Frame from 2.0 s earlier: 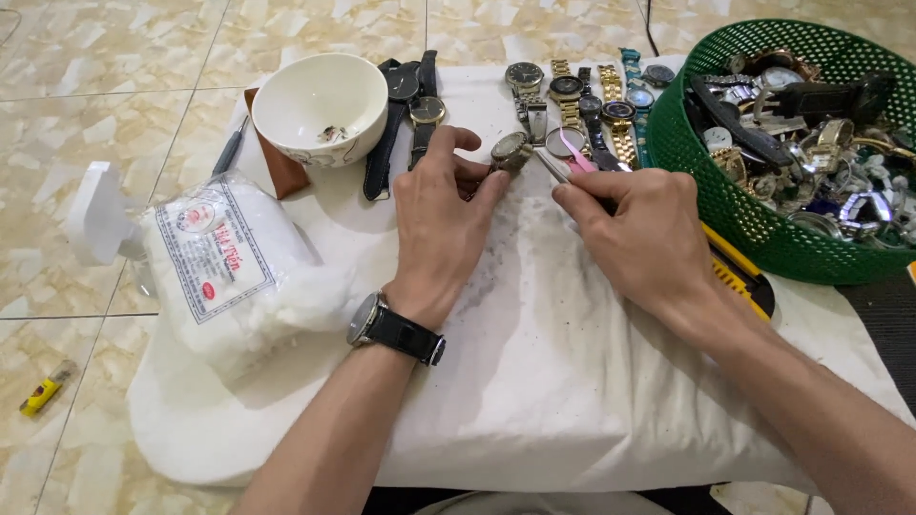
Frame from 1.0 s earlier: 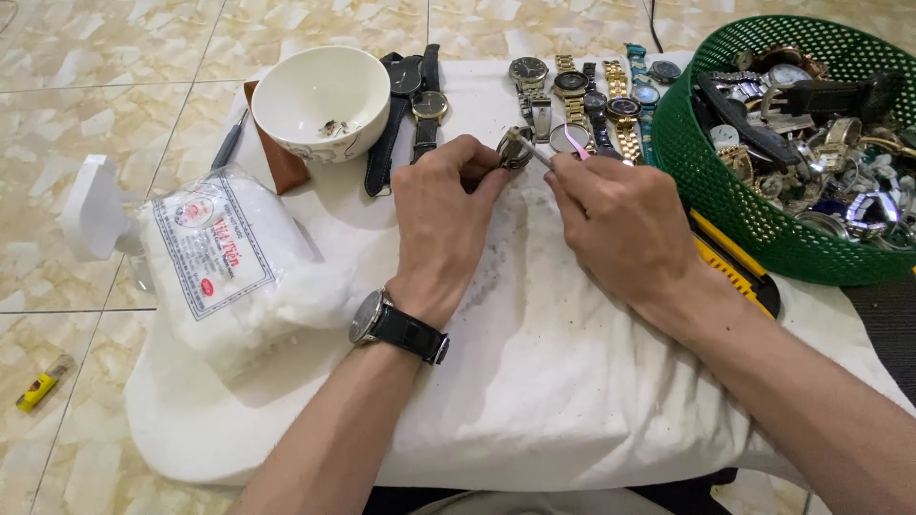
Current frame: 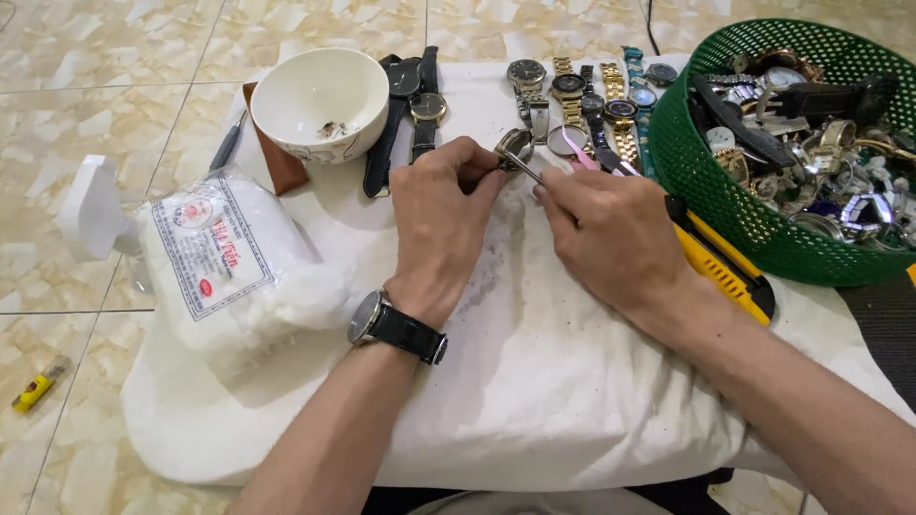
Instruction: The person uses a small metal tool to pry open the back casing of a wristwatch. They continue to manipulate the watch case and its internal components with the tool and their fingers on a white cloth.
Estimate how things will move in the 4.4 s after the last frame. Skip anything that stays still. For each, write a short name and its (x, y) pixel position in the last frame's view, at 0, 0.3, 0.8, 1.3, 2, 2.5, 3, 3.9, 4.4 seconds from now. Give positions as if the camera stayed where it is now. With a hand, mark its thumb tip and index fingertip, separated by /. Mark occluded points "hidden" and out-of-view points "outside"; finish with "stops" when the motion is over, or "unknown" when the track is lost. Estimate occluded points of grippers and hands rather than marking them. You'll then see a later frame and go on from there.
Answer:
metal wristwatch with pale dial: (514, 147) (513, 149) (514, 148) (514, 147) (513, 148) (515, 151) (516, 150) (498, 129) (513, 133)
metal tweezers: (528, 170) (544, 158) (545, 148) (544, 146) (542, 146) (540, 147) (551, 141) (554, 154) hidden
left hand: (500, 175)/(498, 163) (501, 174)/(499, 165) (500, 174)/(498, 165) (502, 172)/(498, 165) (502, 177)/(498, 168) (503, 176)/(499, 167) (502, 177)/(501, 165) (505, 161)/(486, 116) (522, 174)/(498, 118)
right hand: (538, 180)/(562, 214) (546, 168)/(554, 201) (553, 167)/(553, 196) (548, 167)/(545, 175) (555, 163)/(548, 181) (551, 168)/(538, 170) (563, 162)/(550, 151) (561, 174)/(561, 158) (546, 174)/(553, 94)

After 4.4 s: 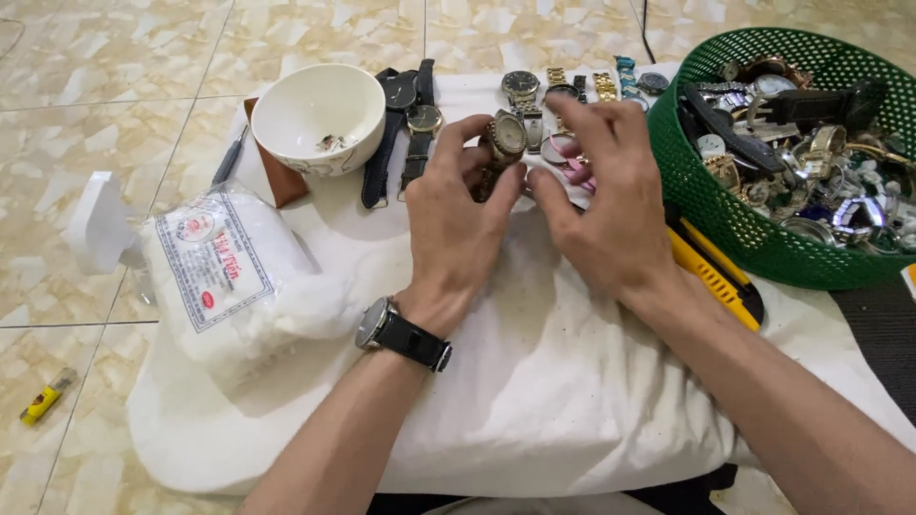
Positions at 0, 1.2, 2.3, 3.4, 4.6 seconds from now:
metal wristwatch with pale dial: (507, 136) (530, 160) (537, 147) stops
left hand: (516, 176)/(491, 121) (520, 197)/(521, 138) (523, 191)/(529, 128) (526, 194)/(529, 131) (522, 193)/(529, 136)
right hand: (540, 176)/(545, 97) (540, 165)/(552, 124) (545, 169)/(562, 121) (549, 177)/(577, 147) (543, 176)/(570, 145)

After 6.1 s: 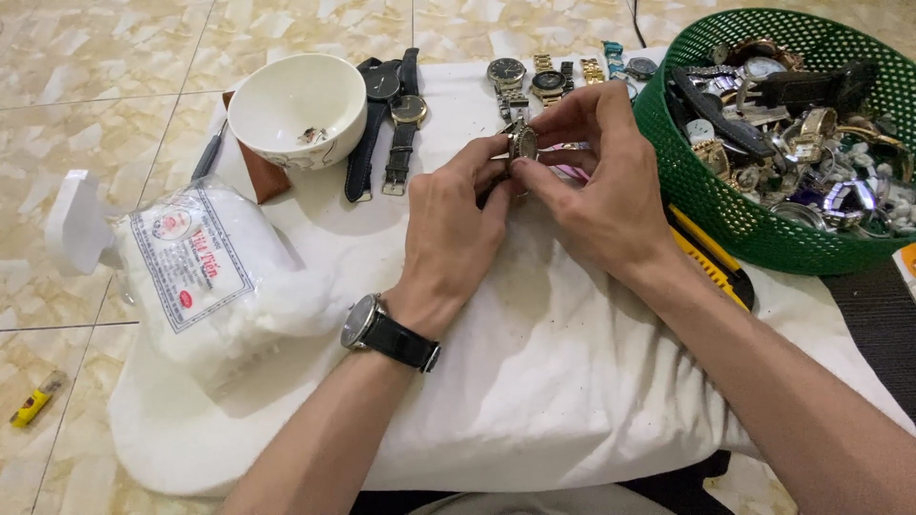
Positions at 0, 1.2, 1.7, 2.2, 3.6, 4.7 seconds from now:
metal wristwatch with pale dial: (522, 145) (517, 151) (517, 150) (450, 127) (435, 138) (449, 136)
metal tweezers: hidden hidden hidden (521, 173) (538, 154) (541, 161)
left hand: (506, 191)/(510, 138) (504, 193)/(513, 143) (504, 193)/(513, 140) (469, 156)/(433, 102) (475, 151)/(454, 108) (479, 159)/(456, 110)
right hand: (525, 169)/(554, 116) (527, 168)/(558, 127) (528, 163)/(548, 136) (550, 186)/(550, 176) (564, 172)/(560, 154) (550, 177)/(548, 158)

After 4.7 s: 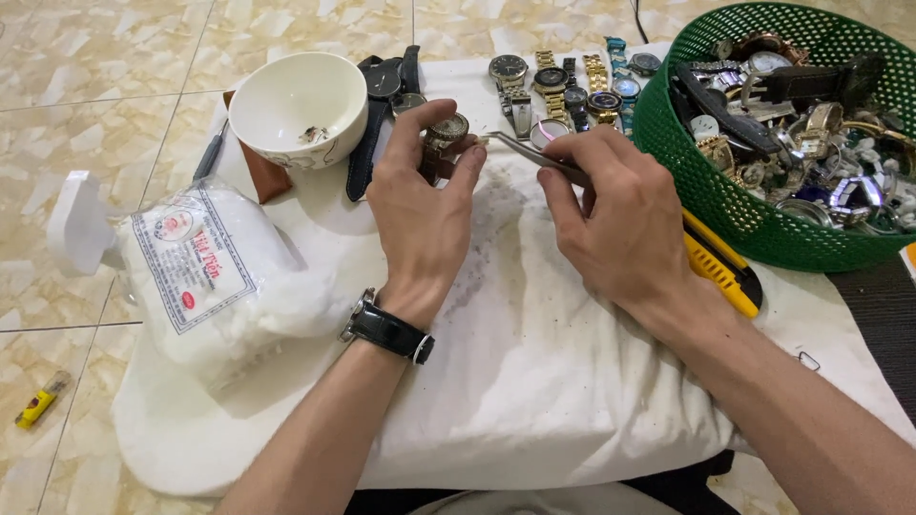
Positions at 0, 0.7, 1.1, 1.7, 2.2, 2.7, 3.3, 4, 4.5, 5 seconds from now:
metal wristwatch with pale dial: (448, 133) (448, 132) (452, 128) (464, 127) (456, 128) (460, 126) (469, 133) (496, 168) stops
metal tweezers: (541, 157) (540, 163) (539, 165) (544, 164) (543, 165) (543, 166) (541, 167) (539, 167) (530, 173) (525, 175)
left hand: (478, 156)/(455, 106) (481, 157)/(457, 107) (482, 157)/(461, 105) (481, 150)/(471, 103) (481, 146)/(465, 102) (485, 149)/(469, 104) (496, 153)/(481, 107) (518, 186)/(494, 156) (516, 183)/(490, 166) (515, 189)/(481, 169)
right hand: (551, 174)/(549, 155) (550, 181)/(548, 159) (548, 181)/(546, 167) (553, 177)/(546, 164) (556, 179)/(555, 167) (556, 181)/(551, 164) (552, 181)/(546, 174) (555, 182)/(550, 174) (550, 191)/(543, 185) (544, 194)/(537, 191)

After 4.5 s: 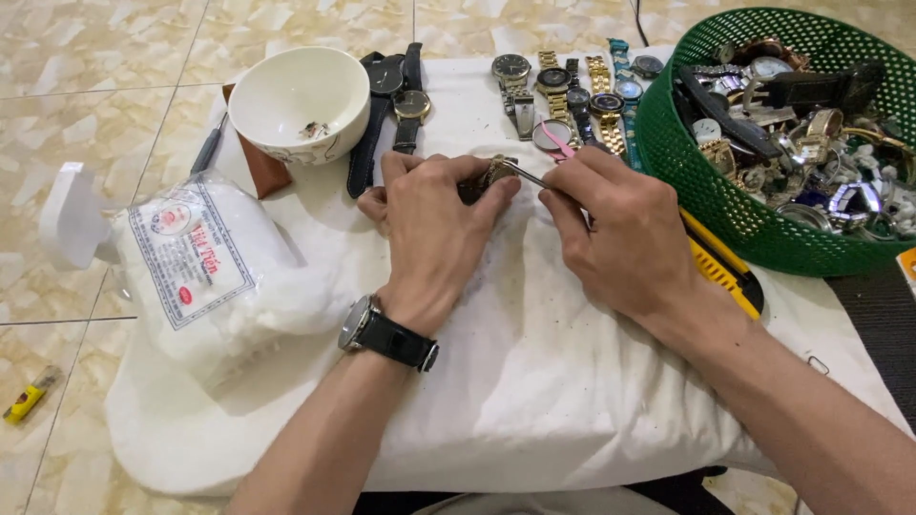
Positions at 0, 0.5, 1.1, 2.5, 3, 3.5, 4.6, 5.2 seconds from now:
metal wristwatch with pale dial: (498, 173) (496, 175) (501, 174) (499, 163) (500, 165) (501, 164) (497, 166) (502, 152)
metal tweezers: (532, 177) (527, 180) (531, 182) (537, 168) (536, 164) (540, 163) (531, 170) (551, 155)
left hand: (518, 187)/(492, 169) (517, 193)/(483, 172) (488, 199)/(480, 168) (486, 184)/(489, 181) (489, 183)/(491, 180) (486, 184)/(487, 179) (480, 180)/(480, 178) (472, 157)/(488, 152)
right hand: (553, 195)/(545, 189) (547, 199)/(539, 195) (547, 199)/(545, 195) (552, 184)/(547, 180) (552, 181)/(549, 179) (552, 182)/(555, 178) (546, 189)/(546, 185) (564, 177)/(563, 173)

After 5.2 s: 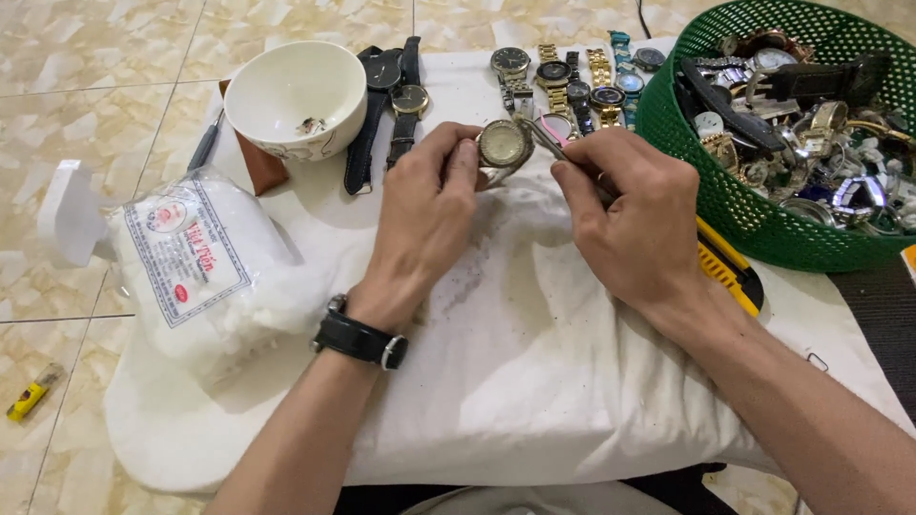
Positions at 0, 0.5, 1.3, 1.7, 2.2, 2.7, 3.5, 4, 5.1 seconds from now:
metal wristwatch with pale dial: (501, 143) (479, 173) (499, 168) stops
metal tweezers: (551, 146) (536, 172) (543, 169) (546, 175) (542, 173) (545, 174) (547, 186) (555, 180) (546, 184)
left hand: (470, 149)/(487, 144) (460, 167)/(465, 149) (514, 201)/(484, 149) (509, 194)/(486, 160) (503, 193)/(489, 164) (505, 190)/(488, 162) (506, 190)/(491, 163) (506, 190)/(491, 161) (509, 177)/(514, 164)
right hand: (564, 168)/(563, 164) (550, 190)/(548, 186) (557, 183)/(554, 181) (563, 193)/(562, 189) (556, 191)/(556, 186) (561, 192)/(563, 191) (567, 206)/(567, 203) (576, 200)/(565, 203) (570, 201)/(558, 203)

